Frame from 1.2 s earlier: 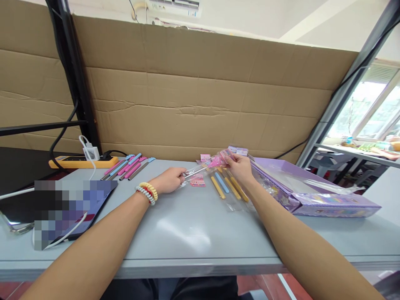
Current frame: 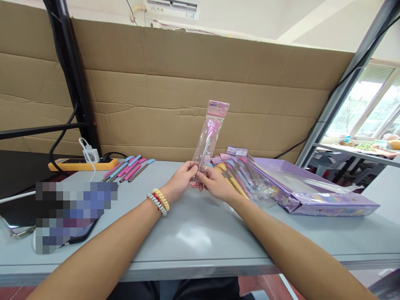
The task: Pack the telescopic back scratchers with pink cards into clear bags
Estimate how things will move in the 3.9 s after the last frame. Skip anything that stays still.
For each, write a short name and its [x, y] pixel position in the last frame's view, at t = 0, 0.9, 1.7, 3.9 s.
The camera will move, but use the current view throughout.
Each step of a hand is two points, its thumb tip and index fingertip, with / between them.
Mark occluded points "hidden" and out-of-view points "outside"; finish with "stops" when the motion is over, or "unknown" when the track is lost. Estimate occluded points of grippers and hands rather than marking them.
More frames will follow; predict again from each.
pink telescopic back scratcher in clear bag: [208, 140] [226, 171] hidden hidden
blue-tipped telescopic back scratcher: [141, 169] [141, 169] [141, 169] [183, 177]
left hand: [200, 165]/[201, 168] [186, 182]/[184, 181] [185, 184]/[184, 182] [180, 183]/[176, 184]
right hand: [195, 172]/[196, 177] [233, 191]/[242, 187] [212, 176]/[212, 173] [208, 183]/[209, 184]

